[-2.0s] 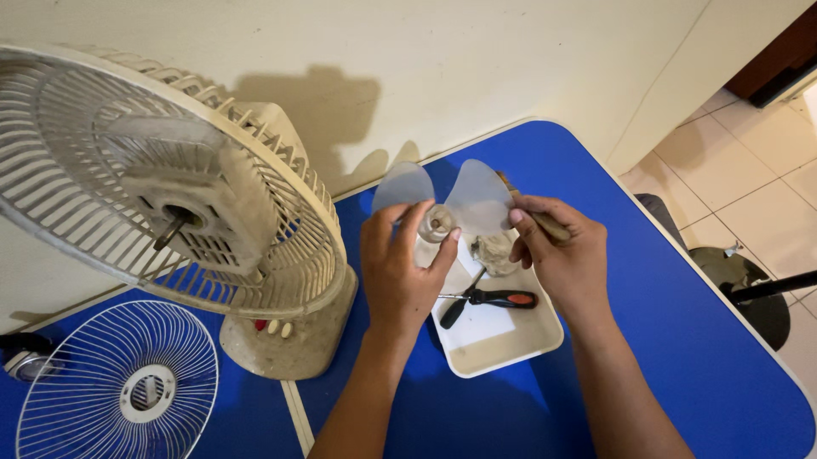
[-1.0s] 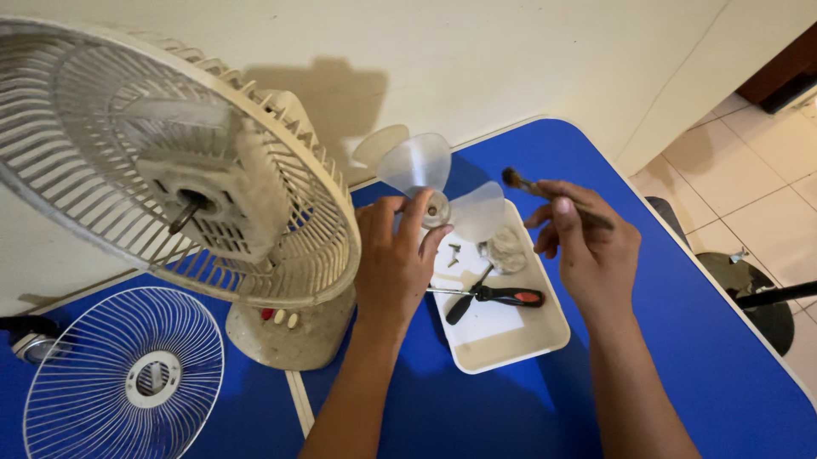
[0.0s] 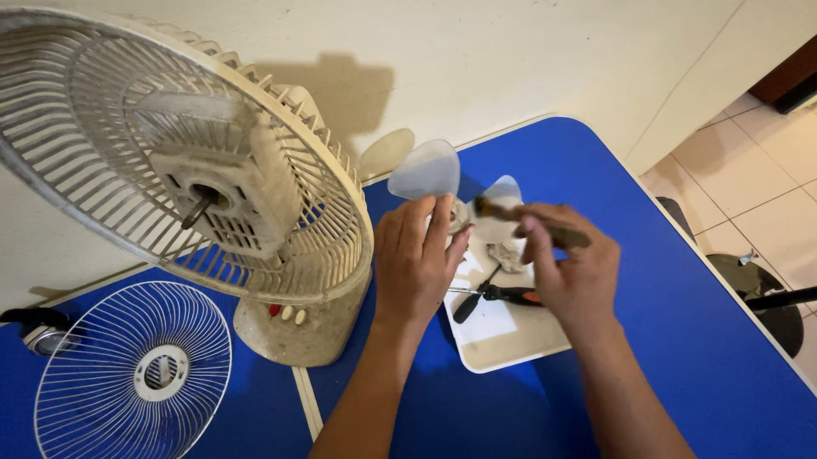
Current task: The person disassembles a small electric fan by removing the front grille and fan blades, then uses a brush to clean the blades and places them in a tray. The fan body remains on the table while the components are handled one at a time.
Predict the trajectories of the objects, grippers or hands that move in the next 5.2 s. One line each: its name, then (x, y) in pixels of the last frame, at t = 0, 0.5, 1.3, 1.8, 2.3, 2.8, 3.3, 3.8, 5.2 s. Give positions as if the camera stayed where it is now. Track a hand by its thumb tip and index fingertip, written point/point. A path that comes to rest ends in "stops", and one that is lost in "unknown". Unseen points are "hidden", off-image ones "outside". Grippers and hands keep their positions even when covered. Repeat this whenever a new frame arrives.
translucent three-blade fan propeller: (452, 215) (456, 216) (460, 218) (442, 211) (443, 211) (445, 212) (427, 205) (428, 205) (440, 215)
small wooden-handled paintbrush: (531, 223) (562, 208) (547, 217) (547, 222) (551, 217) (547, 215) (566, 220) (557, 236) (564, 225)
left hand: (470, 229)/(448, 196) (472, 229)/(454, 199) (475, 232)/(456, 200) (464, 224)/(436, 192) (465, 223)/(435, 193) (466, 223)/(436, 192) (450, 216)/(417, 186) (447, 214)/(416, 186) (462, 227)/(438, 190)
right hand: (525, 219)/(517, 209) (552, 202)/(547, 195) (529, 217)/(519, 212) (524, 219)/(515, 212) (530, 213)/(517, 208) (531, 214)/(518, 207) (545, 209)/(535, 211) (535, 228)/(524, 228) (546, 230)/(528, 225)

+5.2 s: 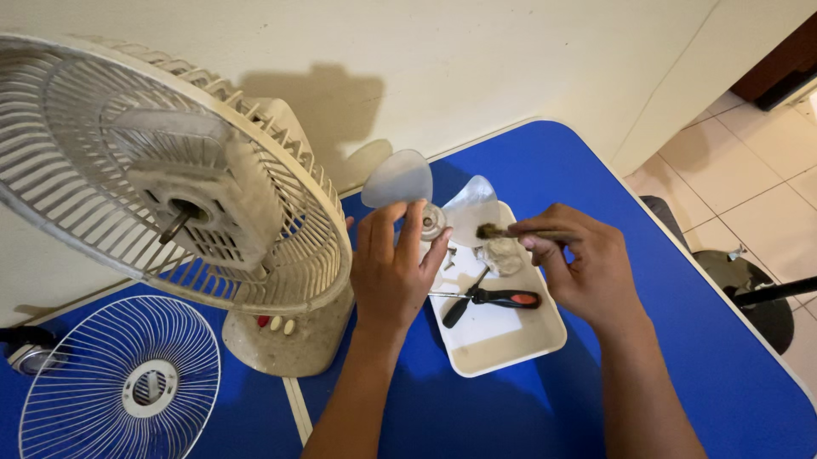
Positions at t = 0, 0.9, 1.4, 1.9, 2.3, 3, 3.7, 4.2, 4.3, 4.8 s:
translucent three-blade fan propeller: (426, 222) (414, 215) (405, 213) (378, 211) (400, 217) (413, 221) (424, 265) (348, 364) (302, 381) (190, 408)
small wooden-handled paintbrush: (529, 233) (529, 225) (521, 225) (498, 216) (474, 230) (449, 239) stops
crumpled stained white cloth: (503, 255) (503, 255) (503, 255) (503, 255) (497, 252) (490, 249) (496, 231) (368, 352) (298, 416) outside
left hand: (449, 233)/(422, 197) (436, 226)/(406, 194) (426, 223)/(396, 191) (394, 218)/(360, 193) (420, 223)/(390, 198) (431, 233)/(407, 201) (445, 275)/(420, 243) (370, 378)/(336, 346) (328, 394)/(291, 364) (222, 415)/(171, 396)
right hand: (530, 233)/(513, 228) (534, 224)/(516, 216) (525, 229)/(504, 216) (500, 228)/(488, 203) (492, 251)/(474, 216) (497, 271)/(495, 242) (508, 221)/(503, 201) (420, 295)/(414, 271) (383, 335)/(374, 310) (265, 368)/(265, 346)

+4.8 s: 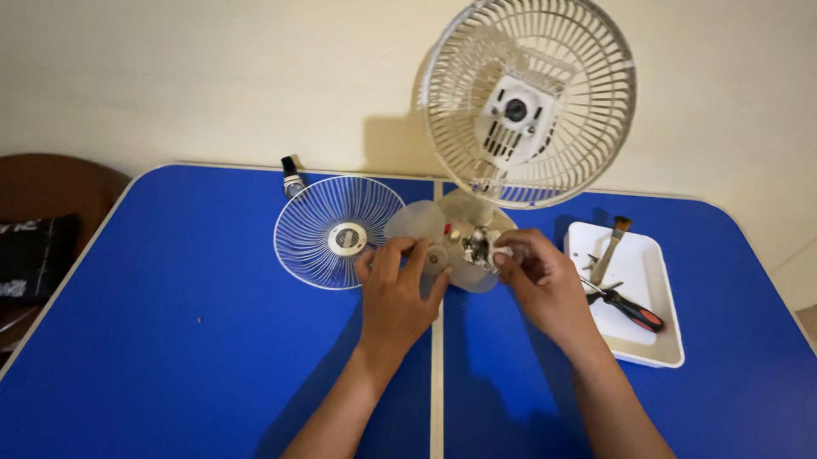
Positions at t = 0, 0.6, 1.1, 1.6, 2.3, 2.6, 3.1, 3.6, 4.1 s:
translucent three-blade fan propeller: (434, 259) (428, 247) (435, 246) (425, 234) (435, 241) (444, 248) (427, 239) (449, 249) (470, 266)
crumpled stained white cloth: (488, 250) (467, 226) (467, 237) (465, 227) (475, 237) (506, 231) (482, 254) (497, 236) (535, 224)
left hand: (448, 275)/(429, 244) (445, 259)/(419, 230) (455, 258)/(430, 228) (444, 245)/(417, 214) (448, 252)/(420, 221) (465, 266)/(439, 228) (446, 251)/(417, 219) (464, 266)/(443, 227) (472, 298)/(484, 264)
right hand: (494, 257)/(496, 243) (476, 251)/(474, 224) (491, 267)/(484, 237) (477, 269)/(470, 241) (486, 277)/(480, 250) (519, 264)/(516, 233) (498, 287)/(490, 263) (509, 271)/(503, 244) (542, 242)/(550, 216)

